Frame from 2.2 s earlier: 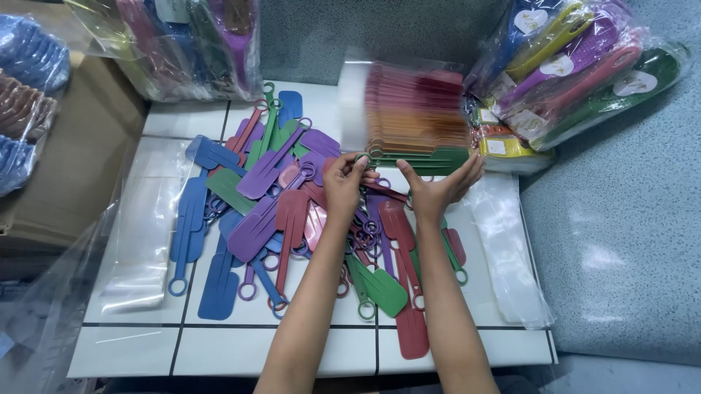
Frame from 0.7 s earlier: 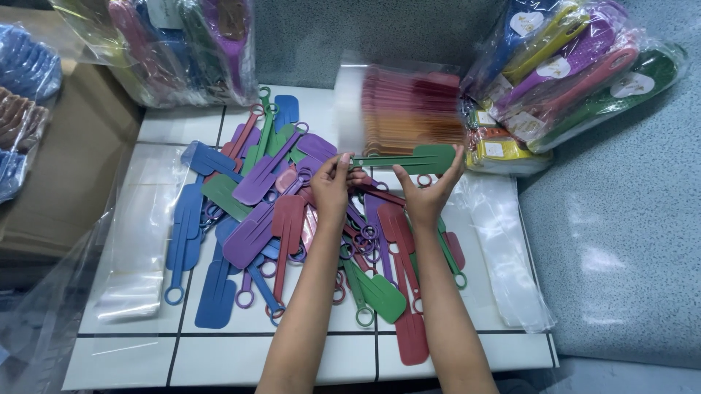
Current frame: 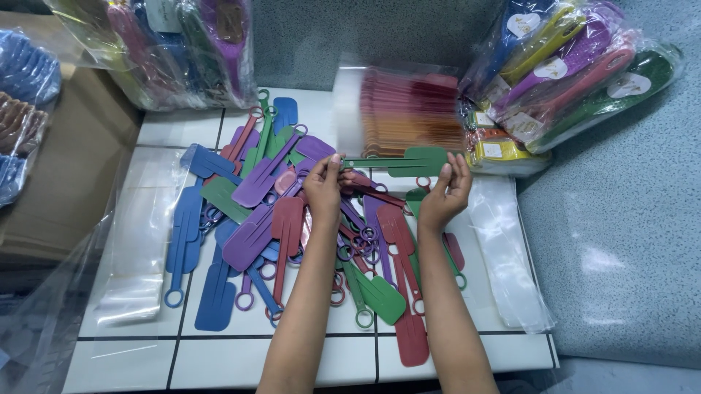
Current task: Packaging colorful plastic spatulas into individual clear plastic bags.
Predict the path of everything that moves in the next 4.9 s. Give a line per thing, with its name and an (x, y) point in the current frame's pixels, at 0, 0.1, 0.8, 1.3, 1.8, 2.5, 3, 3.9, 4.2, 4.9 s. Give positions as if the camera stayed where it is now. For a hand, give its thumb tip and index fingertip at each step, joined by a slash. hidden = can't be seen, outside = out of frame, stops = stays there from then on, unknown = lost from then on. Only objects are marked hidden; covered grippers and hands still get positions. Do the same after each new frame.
green plastic spatula: (401, 163) (399, 161) (392, 164) (408, 170) (390, 167) (384, 169) (401, 164) (398, 163) (391, 164) (391, 162)
left hand: (335, 158)/(340, 155) (334, 158)/(339, 155) (337, 159)/(343, 154) (370, 167)/(376, 161) (333, 157)/(327, 147) (327, 158)/(317, 153) (335, 159)/(338, 146) (358, 163)/(339, 147) (360, 163)/(328, 145) (356, 164)/(328, 146)
right hand: (450, 166)/(460, 155) (458, 168)/(467, 161) (392, 169)/(413, 142) (420, 161)/(457, 155) (422, 163)/(425, 166) (430, 174)/(420, 161) (428, 168)/(453, 150) (407, 165)/(445, 152) (424, 167)/(441, 153) (407, 166)/(444, 146)

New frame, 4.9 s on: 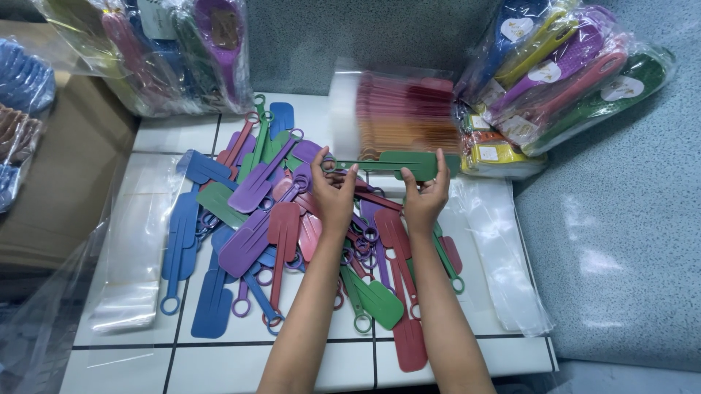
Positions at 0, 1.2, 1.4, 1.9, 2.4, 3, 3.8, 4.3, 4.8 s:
green plastic spatula: (389, 165) (384, 168) (386, 169) (393, 163) (403, 177) (397, 172) (404, 172) (398, 159) (402, 188)
left hand: (354, 168)/(325, 149) (377, 178)/(365, 167) (379, 179)/(368, 168) (372, 177)/(362, 168) (385, 183)/(382, 177) (387, 178)/(369, 173) (383, 181)/(378, 175) (361, 172)/(359, 172) (383, 184)/(364, 185)
right hand: (405, 169)/(442, 149) (378, 179)/(384, 150) (394, 172)/(408, 145) (449, 173)/(467, 163) (392, 170)/(456, 157) (418, 165)/(435, 165) (450, 169)/(458, 161) (454, 182)/(436, 155) (455, 187)/(429, 165)

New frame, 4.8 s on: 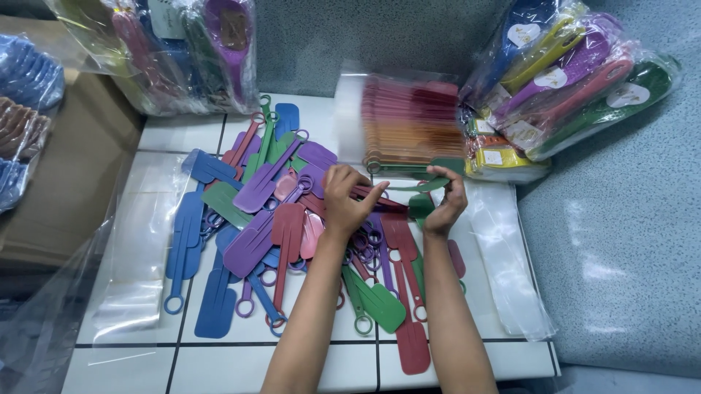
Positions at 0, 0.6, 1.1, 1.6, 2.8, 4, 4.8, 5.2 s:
green plastic spatula: (407, 188) (416, 192) (384, 158) (370, 156) (372, 206) (383, 231) (390, 235) (385, 230)
clear plastic bag: hidden hidden hidden hidden (415, 147) (411, 147) (419, 159) (413, 165)
left hand: (389, 184)/(370, 185) (398, 194)/(394, 183) (358, 166)/(348, 156) (330, 144)/(338, 142) (339, 166)/(353, 160) (355, 196)/(365, 183) (353, 200)/(364, 191) (344, 195)/(357, 185)
right hand: (461, 189)/(435, 166) (454, 178)/(479, 152) (402, 181)/(429, 146) (428, 175)/(432, 157) (438, 166)/(440, 166) (365, 172)/(392, 180) (354, 161)/(382, 166) (379, 164)/(389, 170)

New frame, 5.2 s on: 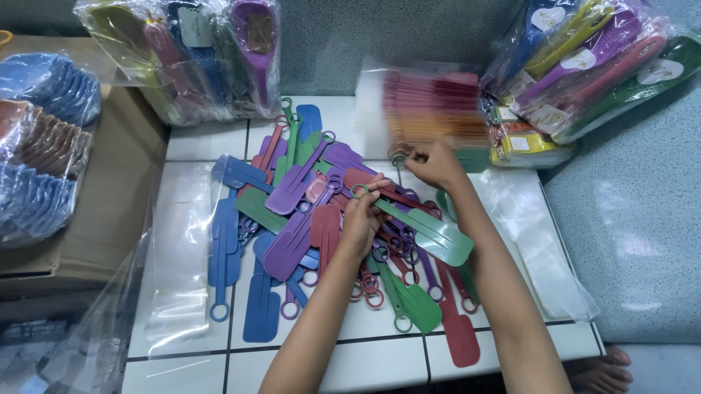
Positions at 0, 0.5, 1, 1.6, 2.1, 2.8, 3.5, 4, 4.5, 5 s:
green plastic spatula: (418, 225) (415, 237) (393, 199) (376, 167) (397, 172) (388, 168) (383, 168) (386, 168) (390, 169) (392, 173)
clear plastic bag: (438, 161) (428, 210) (401, 197) (480, 200) (539, 192) (497, 184) (492, 179) stops
left hand: (376, 194)/(387, 184) (381, 196)/(390, 188) (345, 179)/(358, 163) (331, 172)/(334, 156) (361, 180)/(363, 168) (352, 177)/(354, 168) (347, 177)/(350, 167) (349, 176)/(351, 168) (353, 176)/(357, 169) (356, 178)/(358, 172)
right hand: (405, 161)/(415, 167) (400, 175)/(401, 180) (413, 221)/(408, 222) (492, 175)/(482, 187) (530, 175)/(540, 174) (470, 166)/(467, 171) (471, 166)/(467, 180) stops

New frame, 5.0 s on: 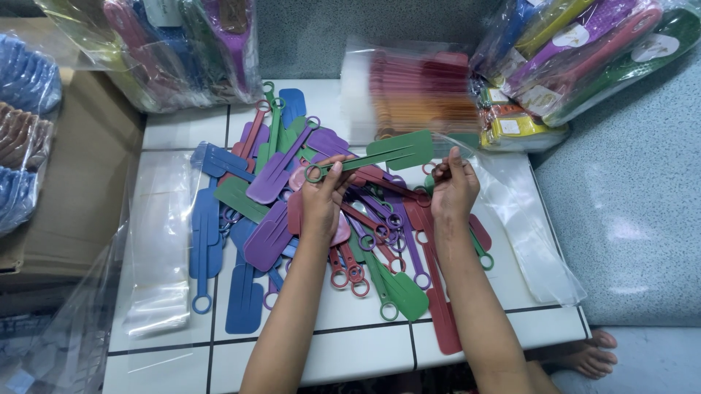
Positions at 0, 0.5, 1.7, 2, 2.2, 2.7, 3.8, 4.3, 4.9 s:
green plastic spatula: (375, 156) (379, 159) (385, 160) (417, 150) (419, 149) (426, 153) (409, 152) (412, 152) (419, 151)
clear plastic bag: (480, 154) (476, 154) (448, 146) (447, 147) (445, 147) (445, 149) (446, 146) (440, 148) (426, 150)
left hand: (337, 164)/(339, 157) (340, 164)/(342, 157) (349, 166)/(351, 156) (329, 162)/(338, 156) (339, 164)/(342, 159) (354, 170)/(350, 163) (341, 166)/(335, 161) stops
right hand: (458, 148)/(451, 164) (442, 151)/(440, 165) (403, 164)/(408, 172) (436, 153)/(439, 162) (439, 154)/(442, 162) (415, 162)/(418, 168) (467, 152)/(543, 160) (454, 153)/(519, 146) (437, 155)/(491, 140)

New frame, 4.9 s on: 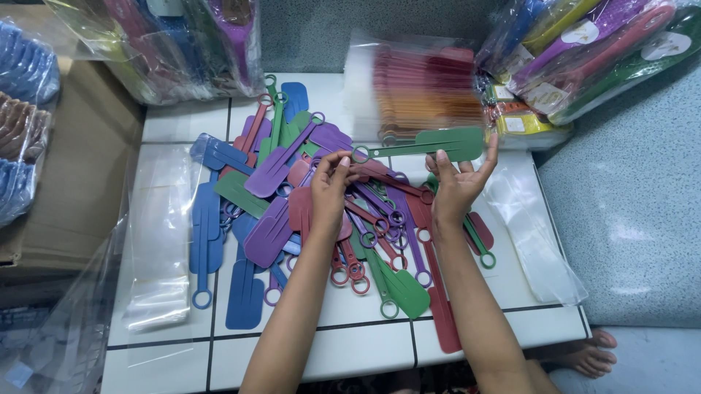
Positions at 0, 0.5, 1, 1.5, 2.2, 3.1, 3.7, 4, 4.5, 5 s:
green plastic spatula: (423, 148) (432, 147) (441, 146) stops
green plastic spatula: hidden hidden hidden hidden hidden hidden (385, 231) (405, 211) (411, 166) (408, 167)
left hand: (345, 161)/(348, 154) (359, 162)/(357, 153) (376, 172)/(371, 157) (365, 171)/(337, 142) (370, 179)/(364, 156) (370, 191)/(381, 189) (360, 191)/(370, 194) (359, 191)/(370, 190) (395, 196)/(393, 180) (384, 194)/(388, 182)
right hand: (440, 152)/(496, 138) (435, 155)/(487, 138) (424, 157)/(465, 137) (461, 145)/(465, 150) (458, 160)/(457, 139) (390, 219)/(398, 212) (393, 241)/(409, 238) (412, 226)/(425, 220) (405, 181)/(411, 166) (417, 172)/(449, 129)

